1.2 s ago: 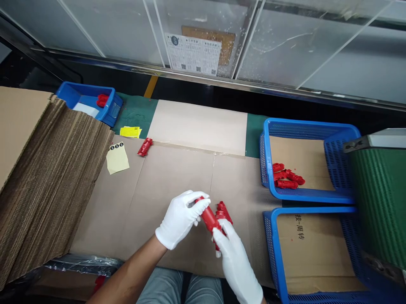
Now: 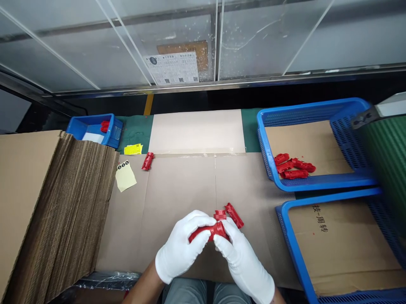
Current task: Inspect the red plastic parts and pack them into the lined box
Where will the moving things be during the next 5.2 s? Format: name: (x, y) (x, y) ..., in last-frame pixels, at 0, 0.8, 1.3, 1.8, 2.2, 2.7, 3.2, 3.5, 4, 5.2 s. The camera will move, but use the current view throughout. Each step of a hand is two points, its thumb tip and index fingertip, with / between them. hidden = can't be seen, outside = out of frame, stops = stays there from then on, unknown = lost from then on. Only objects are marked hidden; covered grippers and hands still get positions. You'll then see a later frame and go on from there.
red plastic part: (234, 215) (234, 215) (234, 215) (234, 215) (234, 215) (234, 215) (234, 215) (232, 219) (229, 226) (222, 224)
red plastic part: (206, 232) (204, 232) (195, 227) (193, 228) (192, 229) stops
red plastic part: (219, 216) (218, 222) (224, 224) (213, 222) (213, 224) (209, 232) (196, 231) (198, 224) stops
left hand: (208, 230)/(215, 227) (196, 216)/(192, 229) (193, 213)/(189, 222) (210, 230)/(209, 216) (211, 234)/(208, 225) (204, 239)/(203, 244) (190, 221)/(192, 218) (185, 217)/(184, 212) (228, 227)/(221, 212) (214, 215)/(218, 216)
right hand: (214, 233)/(208, 225) (205, 235)/(207, 235) (222, 227)/(224, 212) (227, 212)/(226, 216) (222, 214)/(225, 217) (214, 221)/(223, 222) (196, 216)/(197, 224) (214, 208)/(214, 205) (235, 226)/(234, 223) (286, 202)/(276, 189)

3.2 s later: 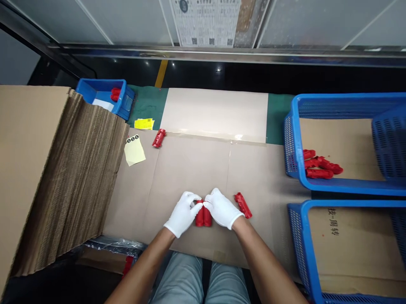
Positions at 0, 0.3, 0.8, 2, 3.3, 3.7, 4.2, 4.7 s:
red plastic part: (243, 205) (243, 209) (244, 215) (231, 211) hidden (212, 205) stops
red plastic part: (207, 215) (211, 208) stops
red plastic part: hidden hidden hidden hidden (269, 205) (262, 209) (259, 210) (255, 208)
left hand: (197, 204)/(199, 201) (194, 199)/(191, 194) (241, 216)/(233, 200) (227, 202)/(229, 203) (257, 222)/(264, 224) (256, 225)/(265, 230) (249, 226)/(260, 230) (245, 221)/(255, 216)
right hand: (204, 201)/(205, 208) (225, 195)/(224, 192) (249, 215)/(249, 213) (316, 199)/(302, 185) (277, 204)/(265, 193) (269, 204)/(254, 194) (264, 207)/(253, 199) (260, 207)/(251, 192)

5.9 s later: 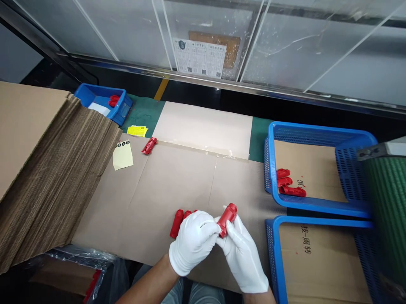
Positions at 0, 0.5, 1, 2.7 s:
red plastic part: (176, 224) (176, 224) (176, 224) (168, 237)
red plastic part: (187, 215) (187, 215) hidden (180, 234)
red plastic part: (226, 220) (227, 222) (228, 226) (203, 232)
left hand: (214, 227)/(218, 232) (212, 223)/(212, 225) (208, 225)/(211, 221) (184, 221)/(185, 220)
right hand: (227, 219)/(223, 210) (228, 221)/(224, 217) (224, 224)/(222, 222) (197, 218)/(206, 214)

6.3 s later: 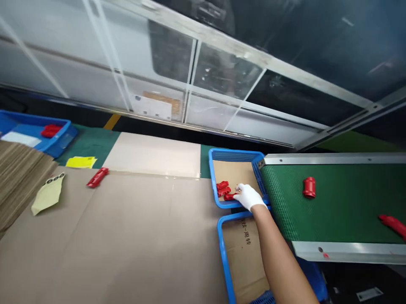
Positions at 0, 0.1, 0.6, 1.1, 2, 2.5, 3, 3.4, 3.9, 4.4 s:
red plastic part: hidden hidden hidden (238, 221) (174, 225) (170, 231) (176, 225) (174, 224) (142, 245) hidden
red plastic part: hidden hidden hidden (206, 184) (160, 216) (160, 216) (160, 216) (160, 216) (160, 216) (159, 229)
red plastic part: hidden hidden hidden (198, 174) (152, 216) stops
left hand: (176, 257)/(175, 258) (193, 256)/(195, 264) (226, 193)/(229, 187) (206, 189)/(207, 183) (170, 242)/(171, 239) (174, 218)/(176, 216) (168, 234)/(171, 229) (168, 238)/(171, 239) (142, 223)/(138, 236) (141, 228)/(141, 232)
right hand: (235, 194)/(236, 189) (233, 200)/(234, 190) (246, 191)/(244, 190) (247, 217)/(231, 220) (178, 230)/(170, 231) unknown

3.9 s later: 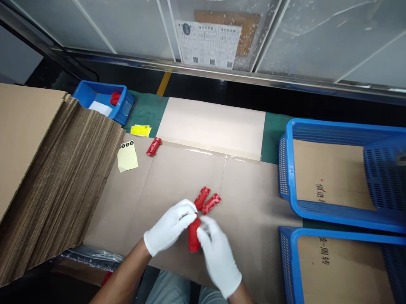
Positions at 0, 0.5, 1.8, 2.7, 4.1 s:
red plastic part: (194, 234) hidden (181, 229) stops
red plastic part: (211, 203) (211, 219) (191, 221) hidden (183, 214)
red plastic part: (202, 198) (202, 198) (202, 198) (196, 215) (194, 224)
left hand: (193, 211)/(190, 222) (192, 212)/(192, 213) (177, 215)/(176, 222) (196, 216)/(204, 209) (188, 233)/(198, 231)
right hand: (203, 222)/(202, 220) (222, 216)/(222, 220) (216, 219)/(214, 218) (203, 200)/(205, 212) (200, 203)/(202, 217)

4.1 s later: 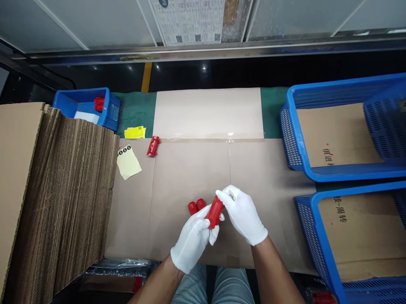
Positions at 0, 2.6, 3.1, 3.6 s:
red plastic part: (193, 208) outside (111, 303) (117, 300)
red plastic part: (202, 204) (103, 291) (111, 290) (116, 290)
left hand: (212, 221)/(221, 218) (90, 300)/(100, 294) unknown

